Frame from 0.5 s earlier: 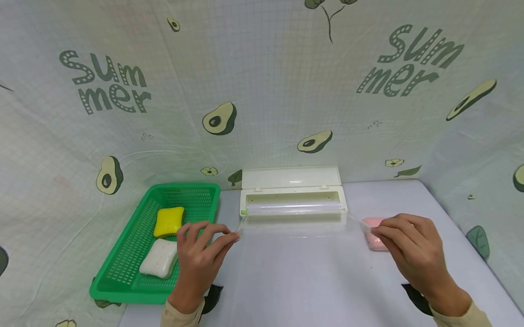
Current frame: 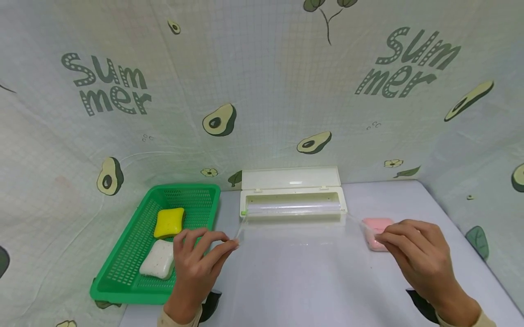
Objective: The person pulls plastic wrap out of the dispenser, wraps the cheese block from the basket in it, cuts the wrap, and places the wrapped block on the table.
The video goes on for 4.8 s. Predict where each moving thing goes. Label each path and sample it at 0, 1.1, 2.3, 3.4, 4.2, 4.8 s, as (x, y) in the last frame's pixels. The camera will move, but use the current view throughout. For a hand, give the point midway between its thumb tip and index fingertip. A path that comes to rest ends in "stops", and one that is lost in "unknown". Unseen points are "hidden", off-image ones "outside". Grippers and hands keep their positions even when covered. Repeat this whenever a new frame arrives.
white cheese block: (159, 259) (159, 259) (159, 259) hidden hidden (177, 242)
clear plastic wrap sheet: (299, 226) (297, 259) stops
left hand: (236, 247) (251, 310) (224, 287) unknown
right hand: (390, 242) (359, 311) (347, 303) (346, 309) stops

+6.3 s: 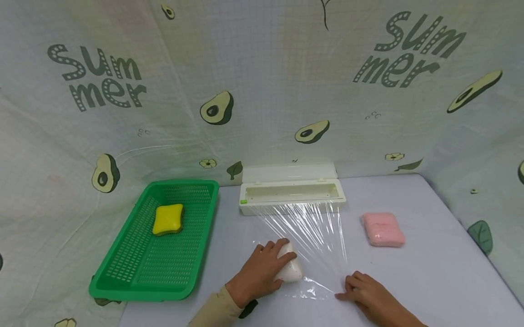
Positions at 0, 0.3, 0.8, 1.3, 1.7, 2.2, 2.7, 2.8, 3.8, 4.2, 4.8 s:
white cheese block: (285, 262) (298, 266) (297, 265) (295, 263) (294, 260) (294, 260) (294, 260) (294, 260) (294, 260) (294, 258) (294, 244)
clear plastic wrap sheet: (296, 253) (296, 252) (296, 252) (296, 251) (296, 251) (295, 247) (295, 243) (295, 243) (294, 243) (294, 240) (294, 233)
left hand: (292, 273) (306, 276) (308, 274) (295, 270) (262, 292) (257, 285) (260, 277) (264, 280) (269, 265) (290, 277) (289, 250)
right hand: (346, 304) (346, 304) (346, 306) (346, 303) (346, 297) (347, 284) (344, 270) (341, 270) (328, 262) (307, 271) (305, 245)

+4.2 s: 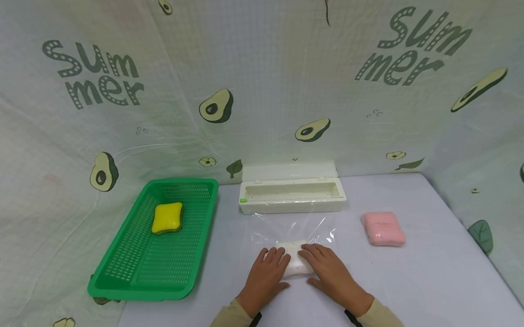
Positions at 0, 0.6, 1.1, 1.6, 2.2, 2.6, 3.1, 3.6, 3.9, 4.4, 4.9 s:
white cheese block: (294, 258) (294, 244) (292, 230) (290, 224) stops
clear plastic wrap sheet: (294, 239) (294, 233) (292, 226) (290, 222) stops
left hand: (290, 277) (289, 249) (294, 242) (290, 233) (286, 220) (249, 203) stops
right hand: (307, 271) (305, 245) (301, 222) (296, 217) (296, 216) (296, 217) (296, 219) (294, 219) (282, 213) (250, 204) (245, 203)

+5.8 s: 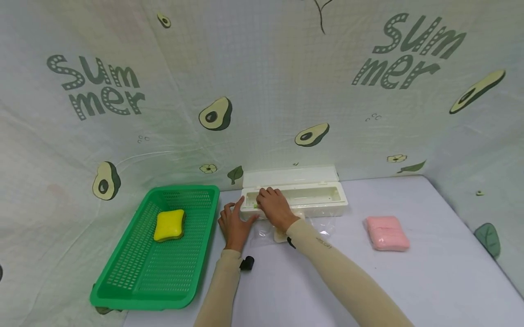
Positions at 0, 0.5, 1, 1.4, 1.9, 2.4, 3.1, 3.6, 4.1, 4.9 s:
green sliding cutter: (257, 205) (257, 206) (258, 205) (261, 205) (280, 205) (294, 202) (322, 202) (337, 201) stops
left hand: (250, 207) (251, 208) (250, 206) (250, 206) (249, 206) (249, 206) (249, 206) (248, 207) (249, 207) (273, 219)
right hand: (259, 208) (260, 208) (260, 208) (263, 207) (283, 205) (296, 204) (328, 204) (346, 203) (340, 203) (318, 209)

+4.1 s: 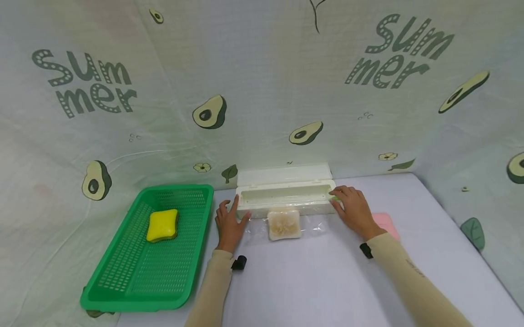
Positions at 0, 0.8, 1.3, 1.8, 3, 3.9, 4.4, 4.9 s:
white cheese block: (284, 224) (284, 224) (284, 224) (284, 225) (289, 249) stops
clear plastic wrap sheet: (286, 224) (284, 224) (284, 223) (284, 224) (293, 260) (289, 253) (287, 246) (287, 246)
left hand: (244, 205) (267, 218) (270, 219) (272, 217) (289, 235) (286, 275) (287, 271) (280, 258)
right hand: (333, 201) (312, 207) (307, 217) (302, 215) (312, 265) (304, 275) (301, 260) (302, 255)

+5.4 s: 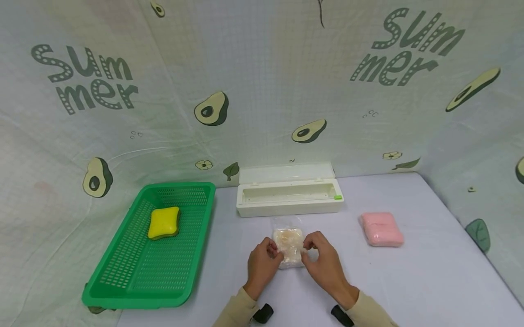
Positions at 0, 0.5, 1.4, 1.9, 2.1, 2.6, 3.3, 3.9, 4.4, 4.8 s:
left hand: (281, 256) (284, 254) (288, 255) (279, 239) (278, 239) (282, 239) (287, 246) (290, 256) (290, 257) (288, 262)
right hand: (304, 255) (297, 265) (296, 257) (304, 234) (304, 234) (298, 238) (298, 241) (297, 253) (305, 262) (305, 256)

